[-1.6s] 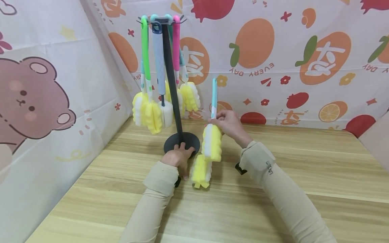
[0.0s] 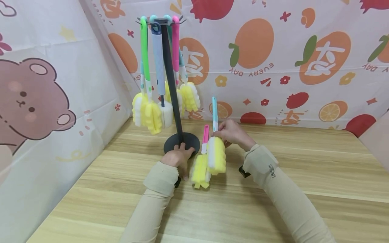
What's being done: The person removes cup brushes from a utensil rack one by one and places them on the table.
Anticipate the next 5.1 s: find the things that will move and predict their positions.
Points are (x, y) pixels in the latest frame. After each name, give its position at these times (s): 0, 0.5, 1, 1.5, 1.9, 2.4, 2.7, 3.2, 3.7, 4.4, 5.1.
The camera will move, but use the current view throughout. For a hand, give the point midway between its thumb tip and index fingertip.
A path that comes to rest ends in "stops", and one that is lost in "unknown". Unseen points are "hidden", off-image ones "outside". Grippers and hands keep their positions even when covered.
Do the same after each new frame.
sponge cup brush with light blue handle: (216, 140) (216, 144) (217, 148) (218, 151) (219, 153) (219, 155) (220, 157) (219, 159) (217, 162) (214, 163) (213, 162)
right hand: (204, 135) (205, 140) (206, 144) (207, 147) (208, 150) (209, 152) (210, 154) (209, 156) (206, 159) (202, 158) (202, 159)

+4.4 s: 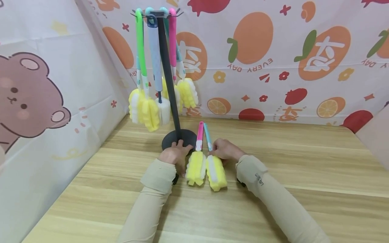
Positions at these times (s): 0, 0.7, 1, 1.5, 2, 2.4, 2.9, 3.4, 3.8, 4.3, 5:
right hand: (200, 155) (200, 156) (200, 156) (201, 156) (202, 149) (202, 139) (200, 133) (199, 130) (198, 126) (197, 118) (192, 108)

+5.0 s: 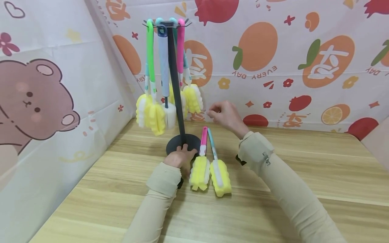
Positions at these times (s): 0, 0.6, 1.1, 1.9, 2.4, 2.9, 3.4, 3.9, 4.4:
right hand: (198, 114) (195, 105) (192, 99) (186, 88) (180, 82) (175, 84) (173, 78) (169, 76) (168, 76)

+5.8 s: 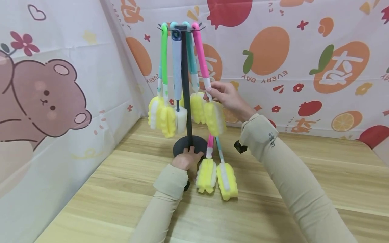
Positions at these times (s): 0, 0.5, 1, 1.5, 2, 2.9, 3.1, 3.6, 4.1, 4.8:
sponge cup brush with pink handle: (207, 81) (211, 78) (213, 83) (213, 90) (217, 92) (222, 99) (223, 100) (224, 102) (227, 107) (230, 113)
right hand: (195, 91) (198, 86) (201, 90) (201, 97) (204, 99) (209, 105) (210, 107) (211, 109) (214, 112) (218, 118)

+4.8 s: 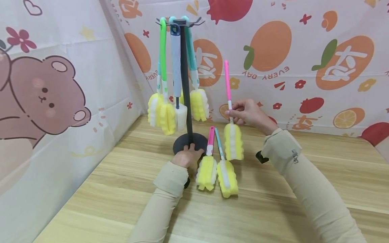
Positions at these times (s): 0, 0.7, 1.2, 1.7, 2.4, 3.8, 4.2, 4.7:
sponge cup brush with pink handle: (230, 110) (233, 119) (235, 126) (236, 130) (237, 140) (237, 155) (237, 157) (236, 161)
right hand: (218, 115) (221, 121) (223, 127) (223, 131) (224, 139) (224, 154) (224, 155) (223, 157)

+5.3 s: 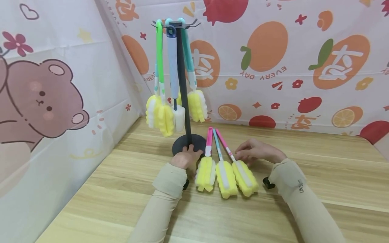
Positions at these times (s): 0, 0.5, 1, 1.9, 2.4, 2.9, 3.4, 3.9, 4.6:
left hand: (189, 166) (189, 166) (188, 166) (177, 140) (183, 132) (178, 134) (185, 131) (184, 138) (181, 152)
right hand: (226, 157) (229, 158) (237, 145) (276, 123) (281, 121) stops

